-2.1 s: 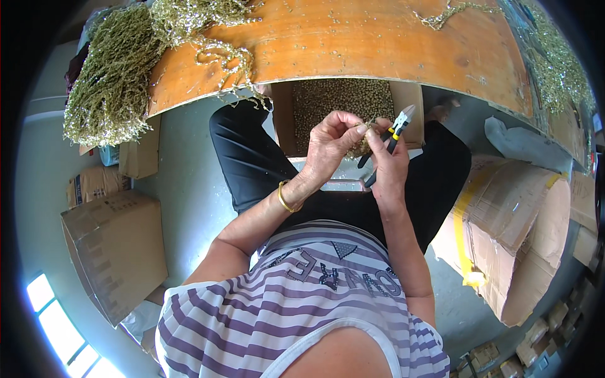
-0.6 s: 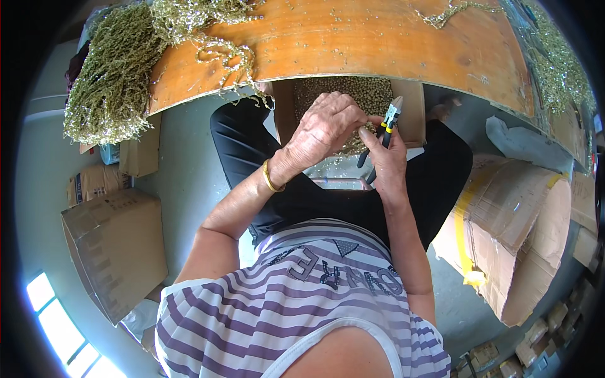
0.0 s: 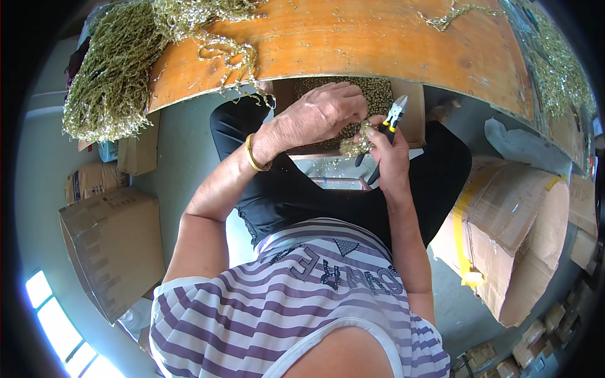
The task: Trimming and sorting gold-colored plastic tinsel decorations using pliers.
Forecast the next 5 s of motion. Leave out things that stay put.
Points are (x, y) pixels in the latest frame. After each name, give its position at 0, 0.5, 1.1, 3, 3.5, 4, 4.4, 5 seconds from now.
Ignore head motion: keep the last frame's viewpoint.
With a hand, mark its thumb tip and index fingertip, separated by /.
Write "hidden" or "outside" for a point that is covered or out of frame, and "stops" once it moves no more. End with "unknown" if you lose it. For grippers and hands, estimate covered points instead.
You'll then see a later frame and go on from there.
black and yellow cutting pliers: (389, 127) (378, 132) (391, 128) (404, 138) (406, 139) (401, 144) (385, 157) (400, 138)
gold tinsel strand bunch: (357, 142) (363, 131) (364, 137) (364, 138) (364, 140) (365, 139) (375, 130) (363, 143)
left hand: (354, 119)/(357, 115) (354, 114)/(354, 112) (359, 117)/(361, 112) (358, 128)/(361, 124) (359, 126)/(359, 122) (360, 129)/(363, 125) (365, 129)/(366, 129) (360, 136)/(361, 125)
right hand: (366, 128)/(370, 123) (367, 128)/(376, 122) (371, 128)/(375, 121) (372, 131)/(389, 127) (372, 134)/(391, 124) (372, 132)/(388, 127) (374, 138)/(382, 139) (373, 135)/(385, 129)

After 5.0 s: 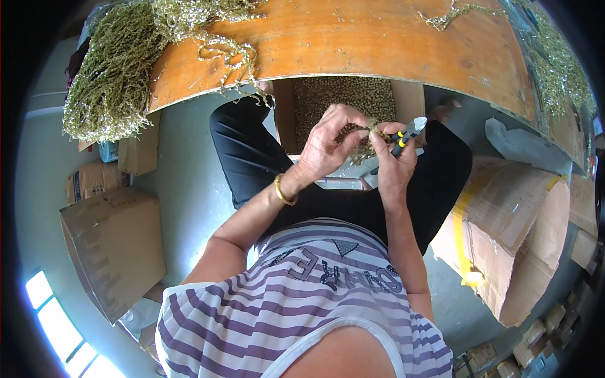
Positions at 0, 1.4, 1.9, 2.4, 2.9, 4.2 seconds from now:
black and yellow cutting pliers: (402, 139) (414, 141) (407, 141) (401, 142) (421, 126) (379, 146)
gold tinsel strand bunch: (365, 144) (371, 145) (368, 146) (365, 159) (363, 133) (350, 125)
left hand: (362, 137)/(363, 125) (363, 140)/(366, 134) (367, 140)/(377, 125) (370, 142)/(380, 140) (365, 138)/(369, 138) (341, 130)/(354, 115)
right hand: (374, 136)/(387, 129) (385, 136)/(399, 127) (382, 134)/(393, 127) (378, 133)/(387, 127) (407, 131)/(404, 126) (379, 155)/(387, 139)

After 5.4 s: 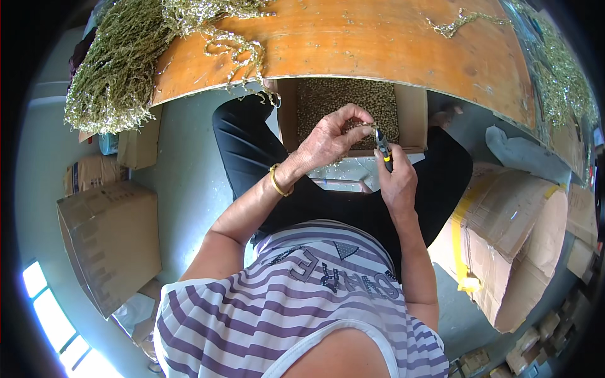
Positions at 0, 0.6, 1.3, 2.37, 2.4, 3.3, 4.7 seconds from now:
black and yellow cutting pliers: (386, 154) (382, 153) (391, 153) (386, 143) (385, 142) (378, 29) (380, 29)
gold tinsel strand bunch: (357, 134) (365, 141) (349, 129) (347, 130) (344, 130) (335, 168) (348, 132)
left hand: (367, 132)/(368, 127) (372, 129)/(376, 121) (363, 135)/(367, 128) (346, 113)/(351, 114) (344, 112)/(351, 113) (341, 157)/(348, 152) (350, 134)/(350, 124)
right hand: (378, 153)/(387, 147) (366, 152)/(363, 151) (388, 155)/(397, 144) (378, 142)/(377, 139) (375, 139)/(375, 136) (358, 33)/(370, 18) (353, 134)/(354, 129)

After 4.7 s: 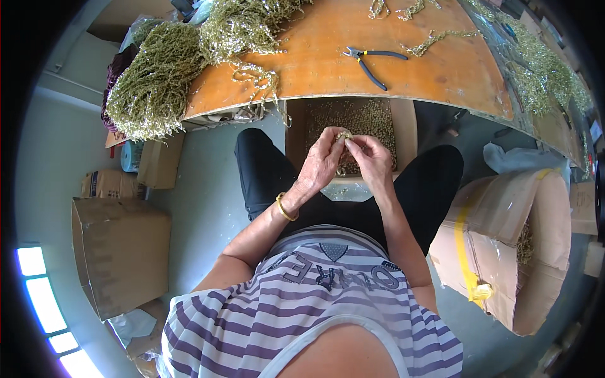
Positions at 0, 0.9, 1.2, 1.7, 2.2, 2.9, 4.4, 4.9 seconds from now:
gold tinsel strand bunch: (344, 141) (343, 149) (344, 147) (348, 147) (348, 146) (338, 160) (310, 155) (328, 151)
left hand: (345, 140)/(345, 134) (344, 135)/(346, 136) (340, 135)/(343, 137) (344, 143)/(345, 142) (344, 143)/(345, 143) (333, 135)/(343, 151) (296, 110)/(310, 118) (338, 141)/(344, 149)
right hand: (348, 142)/(350, 139) (347, 144)/(348, 142) (352, 142)/(351, 140) (357, 143)/(355, 143) (356, 144)/(357, 140) (362, 145)/(357, 141) (386, 148)/(383, 141) (351, 150)/(344, 144)

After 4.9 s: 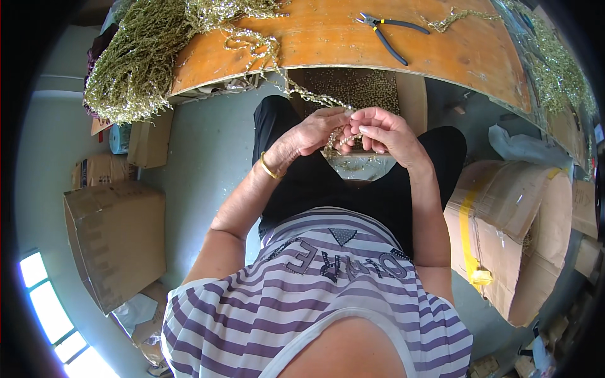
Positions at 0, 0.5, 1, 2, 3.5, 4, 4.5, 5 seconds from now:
gold tinsel strand bunch: (337, 128) (337, 130) (301, 107) (313, 69) (329, 138) (333, 139) (335, 141) (336, 144)
left hand: (349, 116)/(355, 125) (341, 102)/(346, 119) (304, 68)/(319, 91) (266, 31)/(263, 47) (355, 143)/(351, 130) (351, 133)/(352, 127) (354, 133)/(357, 124) (353, 134)/(354, 130)
right hand: (364, 128)/(356, 121) (366, 124)/(362, 112) (340, 103)/(332, 90) (352, 107)/(332, 119) (362, 131)/(357, 123) (360, 134)/(358, 129) (360, 133)/(359, 136) (356, 141)/(358, 137)

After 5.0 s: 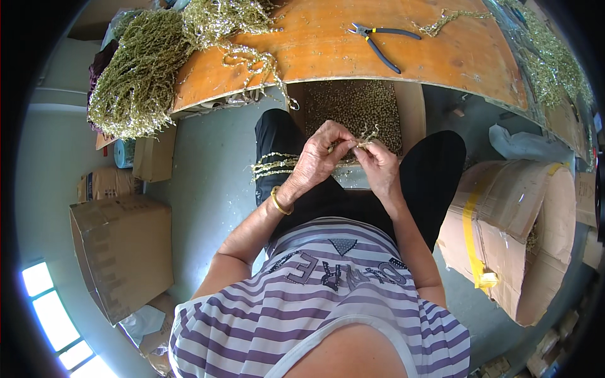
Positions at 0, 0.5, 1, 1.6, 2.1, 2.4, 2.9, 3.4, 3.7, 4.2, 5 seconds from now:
gold tinsel strand bunch: (335, 155) (334, 155) (333, 158) (332, 164) (327, 162) (301, 163) (334, 95) (312, 77) (329, 111) (333, 167) (324, 154)
left hand: (352, 145)/(352, 140) (336, 125)/(339, 125) (357, 150)/(360, 146) (349, 131)/(355, 135) (356, 145)/(360, 140) (354, 141)/(357, 132) (305, 4)/outside outside (259, 30)/(275, 22) (294, 130)/(287, 100) (297, 131)/(290, 137)
right hand: (355, 151)/(356, 147) (363, 143)/(362, 142) (355, 152)/(363, 148) (349, 156)/(351, 153) (359, 151)/(361, 151) (356, 149)/(362, 139) (342, 146)/(330, 141) (362, 152)/(337, 159) (391, 173)/(371, 180) (390, 188)/(380, 193) (364, 178)/(356, 188)

